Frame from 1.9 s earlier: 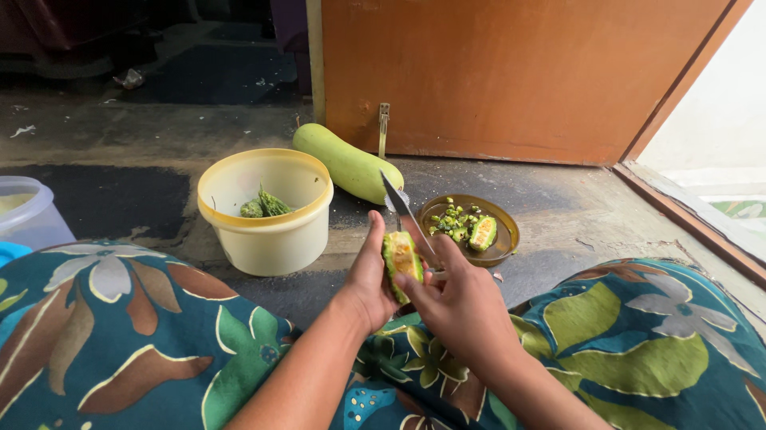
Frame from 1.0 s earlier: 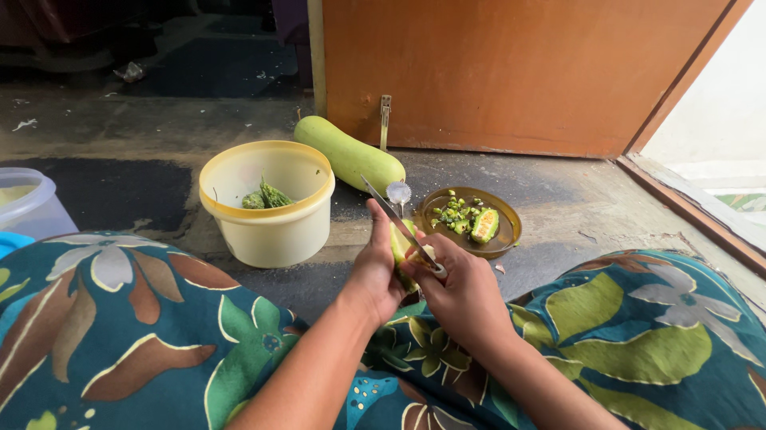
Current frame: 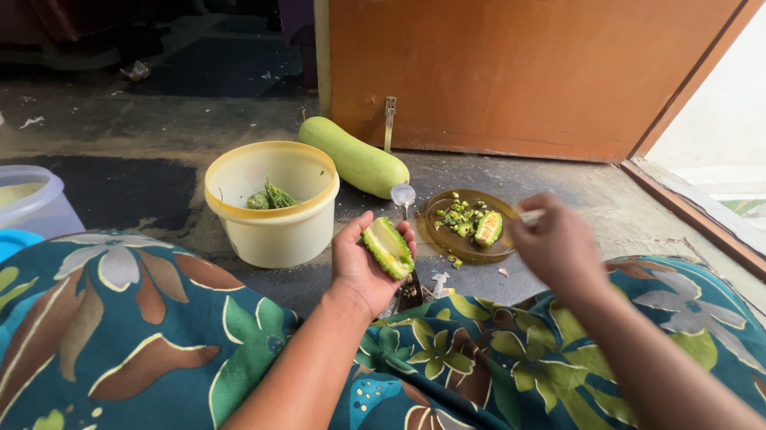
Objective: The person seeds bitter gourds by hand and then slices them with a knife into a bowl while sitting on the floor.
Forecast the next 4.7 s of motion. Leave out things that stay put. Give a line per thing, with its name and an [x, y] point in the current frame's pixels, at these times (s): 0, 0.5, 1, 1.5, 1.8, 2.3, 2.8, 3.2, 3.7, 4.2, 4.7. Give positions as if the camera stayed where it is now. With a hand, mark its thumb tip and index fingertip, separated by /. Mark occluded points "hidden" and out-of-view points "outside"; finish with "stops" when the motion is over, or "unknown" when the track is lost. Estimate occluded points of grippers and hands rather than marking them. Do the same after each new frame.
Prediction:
kitchen knife with red handle: [524, 216] [417, 225] [401, 249] [392, 257] [392, 260] [389, 260] [392, 255] [390, 262] [515, 188] [470, 222] [442, 241]
hollow bitter gourd half: [388, 247] [385, 242] [387, 237] [381, 237] [383, 239] [384, 228] [387, 235] [395, 237] [385, 231] [386, 249] [376, 270]
round brown plate: [472, 226] [472, 226] [472, 226] [472, 226] [472, 226] [472, 226] [472, 226] [472, 226] [472, 226] [472, 226] [430, 243]
orange gourd seed core: [493, 246] [539, 234] stops
left hand: [367, 211]/[392, 221] [364, 213]/[385, 212] [354, 200]/[393, 211] [340, 197]/[388, 222] [335, 194]/[389, 223] [328, 186]/[389, 218] [330, 200]/[393, 222] [335, 199]/[406, 222] [397, 248]/[374, 222] [387, 260]/[379, 246] [371, 253]/[388, 248]
right hand: [515, 224]/[528, 212] [437, 254]/[438, 246] [424, 284]/[432, 279] [410, 299]/[416, 301] [410, 296]/[412, 311] [406, 288]/[404, 316] [408, 281]/[415, 309] [399, 284]/[403, 315] [499, 213]/[504, 217] [478, 251]/[474, 240] [455, 273]/[448, 264]

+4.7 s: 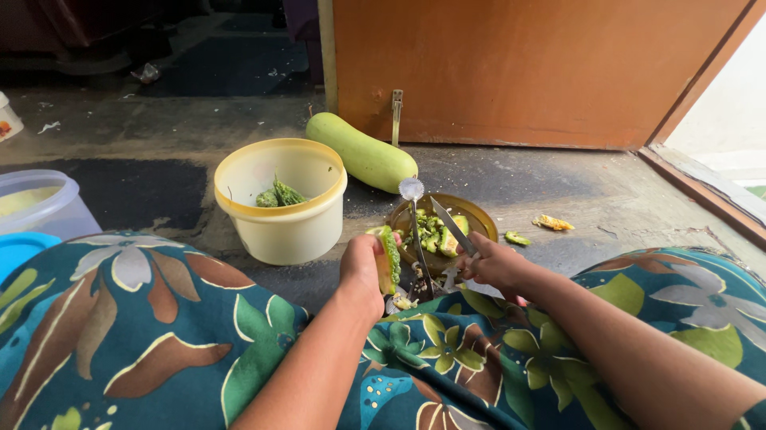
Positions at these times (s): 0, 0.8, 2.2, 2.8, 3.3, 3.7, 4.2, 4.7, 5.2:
kitchen knife with red handle: [455, 229] [534, 295] [503, 248] [508, 247] [514, 250] stops
hollow bitter gourd half: [388, 259] [389, 243] [396, 273] [395, 296] [380, 243] [409, 267] [417, 260] [436, 246] [427, 255]
round brown plate: [443, 232] [444, 237] [436, 248] [423, 255] [429, 254] stops
left hand: [383, 242]/[399, 237] [406, 233]/[404, 256] [407, 285]/[400, 293] [406, 283]/[403, 287] [395, 253]/[371, 244] [404, 262]/[400, 238] [415, 253]/[407, 242] [408, 243]/[417, 235] [424, 245]/[420, 251]
right hand: [469, 263]/[462, 253] [518, 257]/[536, 247] [478, 282]/[489, 278] [476, 263]/[484, 261] [456, 261]/[441, 258] [465, 255]/[459, 248] [448, 251]/[438, 240] [450, 249]/[438, 228] [456, 259]/[443, 233]

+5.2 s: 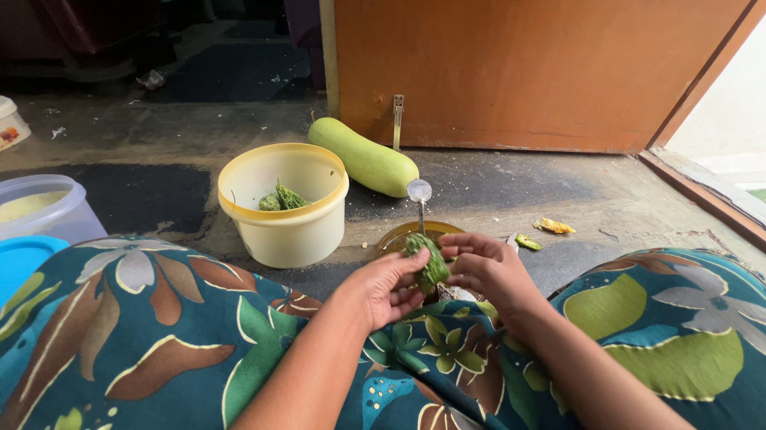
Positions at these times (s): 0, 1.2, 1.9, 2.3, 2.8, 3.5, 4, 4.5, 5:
hollow bitter gourd half: [427, 262] [426, 274] [419, 257] [428, 259] [423, 254] [420, 262] [412, 256] [430, 261] [425, 265]
left hand: [424, 252]/[421, 258] [428, 256]/[418, 256] [433, 262]/[412, 244] [423, 251]/[416, 242] [422, 253]/[419, 236] [415, 268]/[419, 243] [396, 260]/[391, 246] [423, 256]/[421, 249] [420, 270]/[417, 255]
right hand: [456, 265]/[443, 240] [434, 279]/[431, 257] [435, 252]/[428, 248] [433, 246]/[424, 243] [429, 247]/[426, 254] [428, 251]/[427, 253] [447, 259]/[444, 242] [443, 261]/[437, 253] [439, 269]/[436, 263]

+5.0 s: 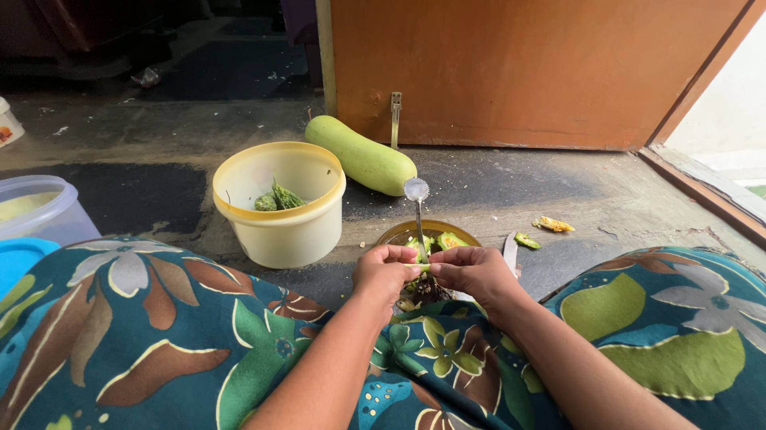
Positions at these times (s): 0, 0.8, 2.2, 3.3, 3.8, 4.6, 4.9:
hollow bitter gourd half: [421, 265] [424, 267] [410, 258] [414, 252] [429, 248] [426, 261] [424, 264]
left hand: [417, 271]/[414, 255] [421, 266]/[419, 262] [408, 277]/[387, 267] [418, 258]/[410, 246] [420, 253]/[414, 254] [418, 261]/[418, 263] [420, 265]/[421, 267]
right hand: [435, 269]/[433, 263] [432, 268]/[431, 265] [472, 263]/[466, 254] [469, 262]/[463, 256] [437, 258]/[433, 254] [435, 262]/[434, 264] [435, 263]/[433, 265]

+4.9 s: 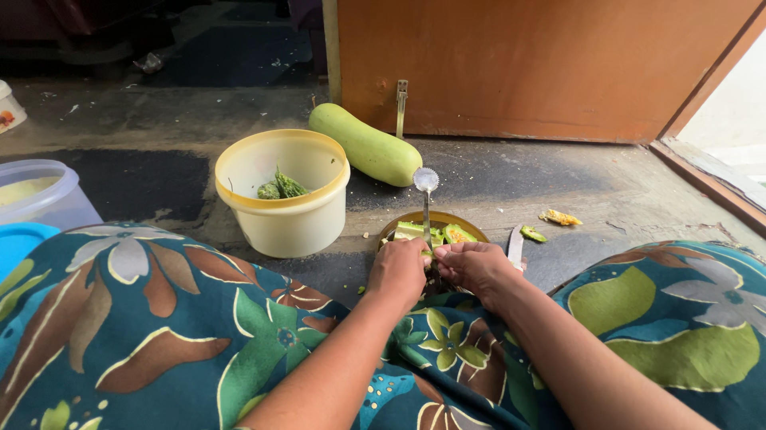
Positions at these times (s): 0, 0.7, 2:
left hand: [425, 253]/[426, 255] [422, 247]/[421, 253] [414, 242]/[410, 243]
right hand: [439, 251]/[438, 253] [436, 251]/[436, 251] [446, 242]/[446, 236]

